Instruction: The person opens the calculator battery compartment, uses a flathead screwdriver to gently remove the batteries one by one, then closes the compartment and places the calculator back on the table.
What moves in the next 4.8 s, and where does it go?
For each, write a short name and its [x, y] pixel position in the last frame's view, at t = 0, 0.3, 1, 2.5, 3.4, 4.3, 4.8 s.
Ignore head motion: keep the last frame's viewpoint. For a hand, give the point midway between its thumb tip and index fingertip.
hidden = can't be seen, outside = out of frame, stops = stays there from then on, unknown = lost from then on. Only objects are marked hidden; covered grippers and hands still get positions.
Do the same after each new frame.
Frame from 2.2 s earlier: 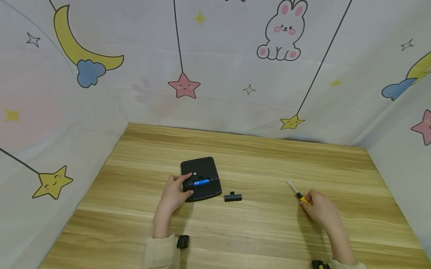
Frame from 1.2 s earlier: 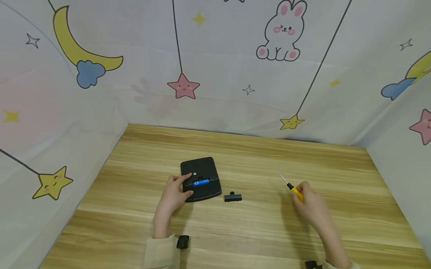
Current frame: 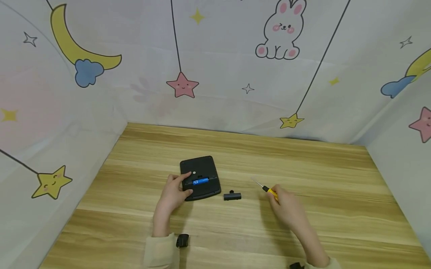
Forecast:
yellow-handled flathead screwdriver: [270, 191] [260, 190] [244, 190] [228, 186] [222, 187] [212, 180] [219, 180]
right hand: [264, 193] [254, 192] [239, 192] [224, 189] [220, 189] [213, 186] [217, 183]

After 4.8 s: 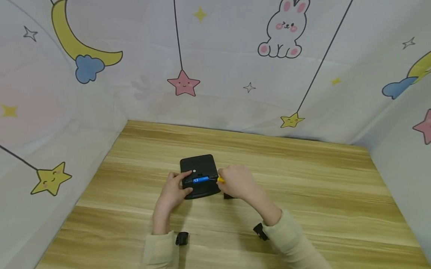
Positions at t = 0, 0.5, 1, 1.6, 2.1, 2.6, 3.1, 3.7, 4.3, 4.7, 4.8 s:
yellow-handled flathead screwdriver: [220, 179] [225, 181] [228, 180] [230, 179] [231, 180] [231, 179] [231, 179] [236, 177] [245, 179] [250, 180] [252, 180]
right hand: [217, 183] [220, 182] [223, 182] [225, 183] [225, 183] [226, 183] [225, 183] [229, 179] [238, 180] [244, 182] [245, 182]

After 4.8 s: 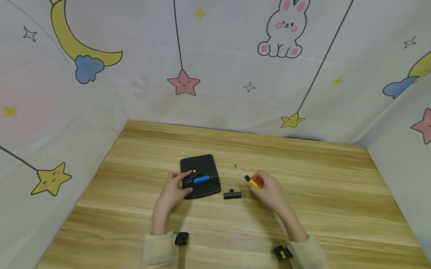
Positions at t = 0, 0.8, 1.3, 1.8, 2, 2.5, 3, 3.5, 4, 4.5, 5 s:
yellow-handled flathead screwdriver: [251, 181] [263, 185] [267, 190] [274, 191] [276, 191] [282, 192] stops
right hand: [245, 183] [256, 185] [262, 189] [268, 191] [271, 192] [276, 193] [276, 193] [277, 193] [277, 193] [276, 190] [273, 181]

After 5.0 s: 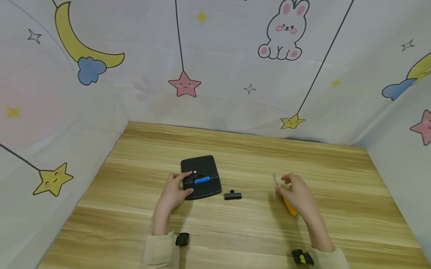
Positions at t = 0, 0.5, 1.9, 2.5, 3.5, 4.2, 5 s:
right hand: [273, 182] [254, 180] [214, 181] [205, 180] [199, 180] stops

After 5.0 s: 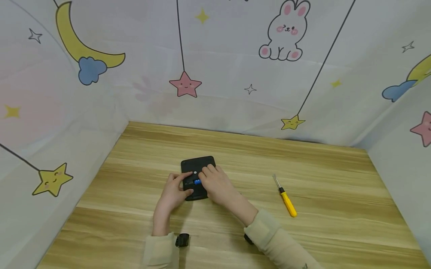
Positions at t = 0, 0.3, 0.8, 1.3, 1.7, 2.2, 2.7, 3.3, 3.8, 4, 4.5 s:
blue battery: [201, 182] [201, 181] [201, 181] [203, 181] [205, 181] [211, 182] [219, 181] [226, 180] [230, 181] [232, 182] hidden
right hand: [201, 179] [201, 179] [201, 179] [202, 179] [204, 180] [209, 181] [217, 180] [224, 179] [228, 180] [230, 181] unknown

